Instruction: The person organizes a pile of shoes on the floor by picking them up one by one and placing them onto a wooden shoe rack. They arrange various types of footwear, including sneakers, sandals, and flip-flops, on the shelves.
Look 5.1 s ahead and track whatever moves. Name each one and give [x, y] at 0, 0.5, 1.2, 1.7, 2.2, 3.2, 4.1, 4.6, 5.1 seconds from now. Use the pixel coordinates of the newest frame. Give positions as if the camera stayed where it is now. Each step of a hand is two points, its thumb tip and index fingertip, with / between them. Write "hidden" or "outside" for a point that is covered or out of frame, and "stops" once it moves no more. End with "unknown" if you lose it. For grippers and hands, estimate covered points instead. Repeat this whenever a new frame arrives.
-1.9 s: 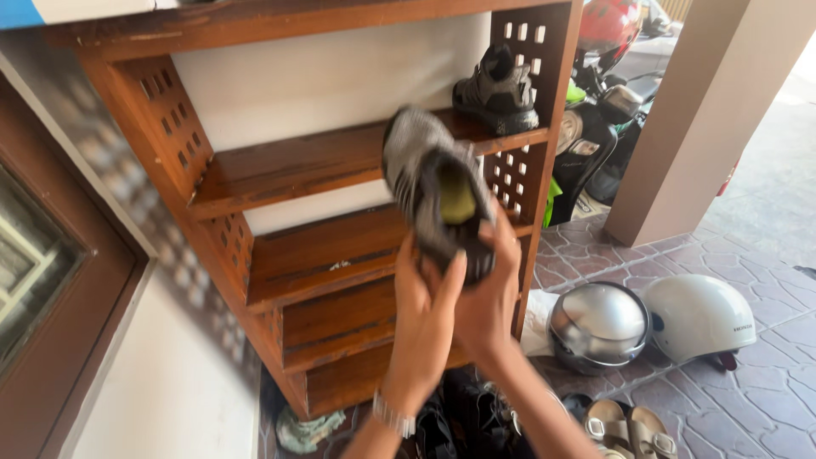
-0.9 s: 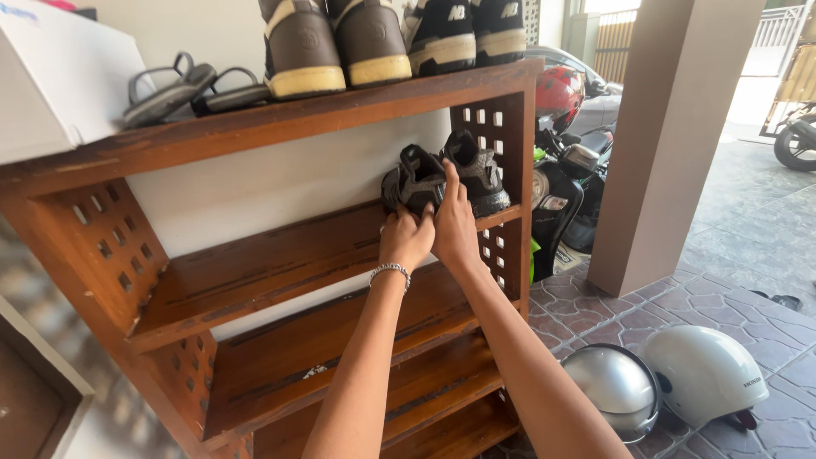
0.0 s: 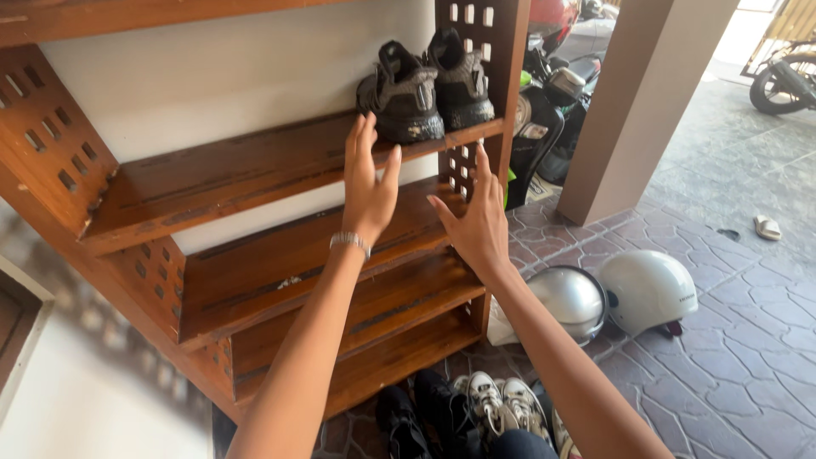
black sneaker: [400, 422] [400, 422] [387, 439] [394, 450] [335, 450] [17, 140] [112, 136] [130, 193] [130, 193]
black sneaker: [446, 411] [446, 411] [446, 411] [446, 411] [446, 411] [446, 411] [446, 411] [446, 411] [426, 419]
left hand: [397, 148]/[369, 114] [386, 378]/[382, 364] outside outside outside/[356, 440] [124, 169]/[89, 136] [146, 164]/[128, 164] [210, 291]/[191, 266] [406, 453]/[400, 445]
right hand: [431, 200]/[486, 145] [459, 353]/[480, 321] outside/[426, 458] outside outside [151, 210]/[151, 141] [155, 187]/[174, 106] [255, 249]/[279, 196] [451, 442]/[456, 417]

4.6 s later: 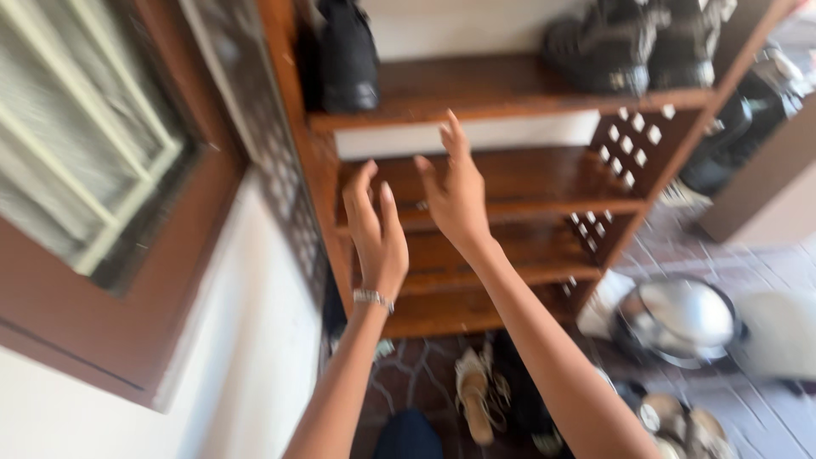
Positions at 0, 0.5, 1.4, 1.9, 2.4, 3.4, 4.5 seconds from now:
black sneaker: [520, 389] [520, 367] [521, 369] [521, 370] [524, 354] [491, 233] [407, 37]
left hand: [388, 189]/[372, 165] [493, 387]/[485, 379] [531, 408]/[511, 400] [532, 407]/[505, 395] [532, 404]/[506, 380] [517, 326]/[462, 275] [419, 62]/[388, 51]
right hand: [421, 163]/[454, 117] [533, 395]/[544, 376] [519, 410]/[539, 392] [522, 415]/[537, 404] [535, 407]/[546, 388] [514, 320]/[528, 289] [420, 70]/[433, 47]

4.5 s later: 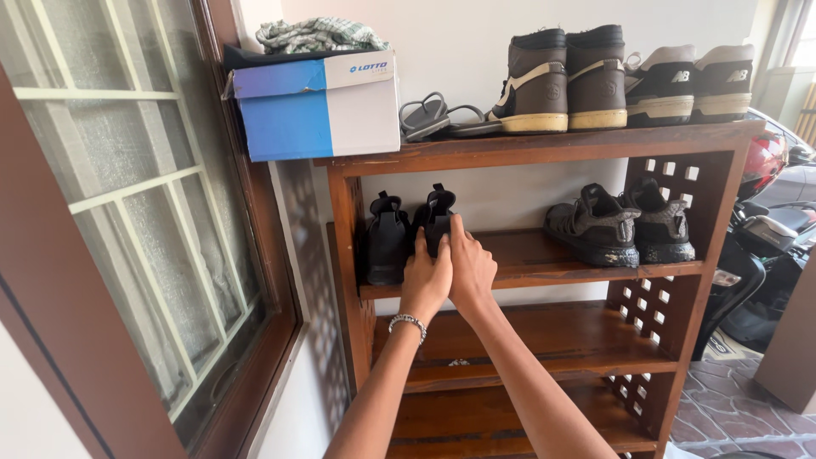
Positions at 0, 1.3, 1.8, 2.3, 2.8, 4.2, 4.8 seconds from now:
black sneaker: [435, 221] [436, 236] [430, 254] stops
daisy-print high-top sneaker: outside outside outside outside outside [599, 446] [494, 232]
left hand: [445, 238]/[420, 229] [457, 287]/[425, 259] outside/[517, 455] outside outside outside [506, 253]/[501, 260]
right hand: [445, 243]/[456, 226] [444, 283]/[469, 233] [581, 447]/[594, 410] outside outside outside [512, 251]/[520, 237]

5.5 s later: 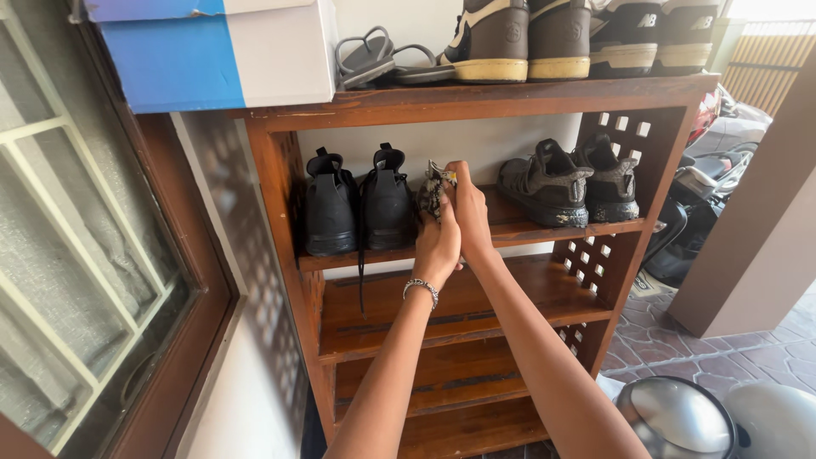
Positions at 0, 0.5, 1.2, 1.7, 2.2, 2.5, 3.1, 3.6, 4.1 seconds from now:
daisy-print high-top sneaker: outside outside outside outside outside outside outside outside [609, 392]
left hand: [445, 194]/[428, 207] [460, 205]/[438, 190] [513, 353]/[495, 331] outside outside outside outside outside outside/[553, 420]
right hand: [446, 186]/[450, 173] [444, 179]/[457, 155] [509, 355]/[552, 311] outside outside outside outside outside outside/[607, 447]

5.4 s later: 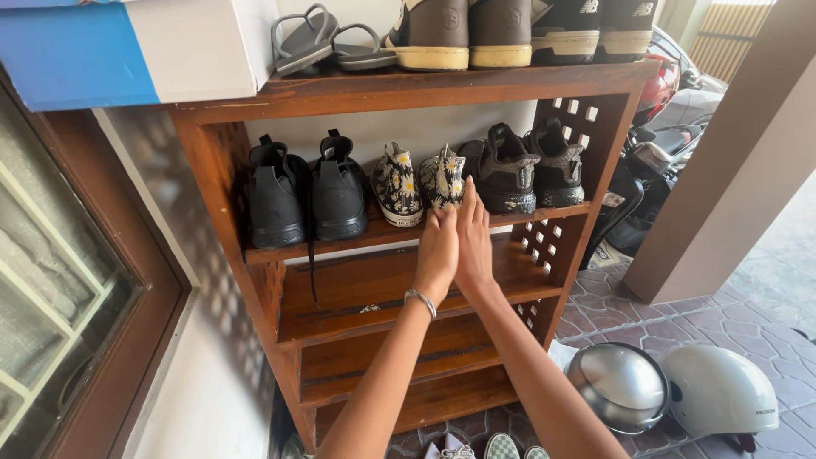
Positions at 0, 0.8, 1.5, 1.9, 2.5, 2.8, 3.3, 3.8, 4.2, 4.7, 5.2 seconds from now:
daisy-print high-top sneaker: [442, 179] [448, 179] [443, 176] [440, 177] [448, 199] stops
left hand: [452, 208]/[444, 212] [471, 238]/[440, 207] [470, 243]/[435, 209] [469, 248]/[435, 212] [476, 260]/[439, 225] [519, 325]/[481, 285] outside outside outside outside outside
right hand: [441, 222]/[474, 179] [439, 216]/[470, 185] [426, 218]/[463, 184] [432, 214]/[466, 178] [432, 225]/[478, 187] [469, 288]/[519, 254] outside/[611, 440] outside outside outside outside

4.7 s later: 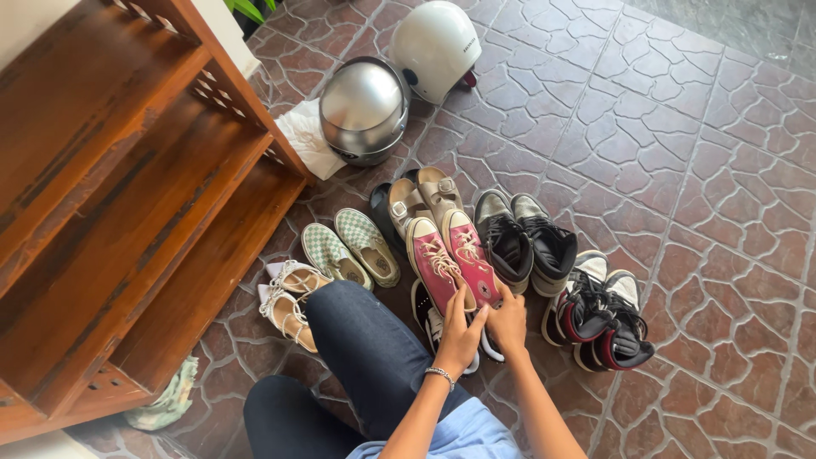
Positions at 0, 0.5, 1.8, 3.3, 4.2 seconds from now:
pink high-top sneaker: [471, 261] [468, 267] [329, 279] [32, 70] [58, 37]
left hand: [484, 309]/[463, 284] [486, 302]/[471, 275] [406, 266]/[368, 232] [139, 62]/[136, 60] [200, 76]/[154, 68]
right hand: [483, 302]/[497, 283] [489, 292]/[489, 285] [415, 284]/[410, 262] [203, 130]/[183, 56] [187, 98]/[190, 47]

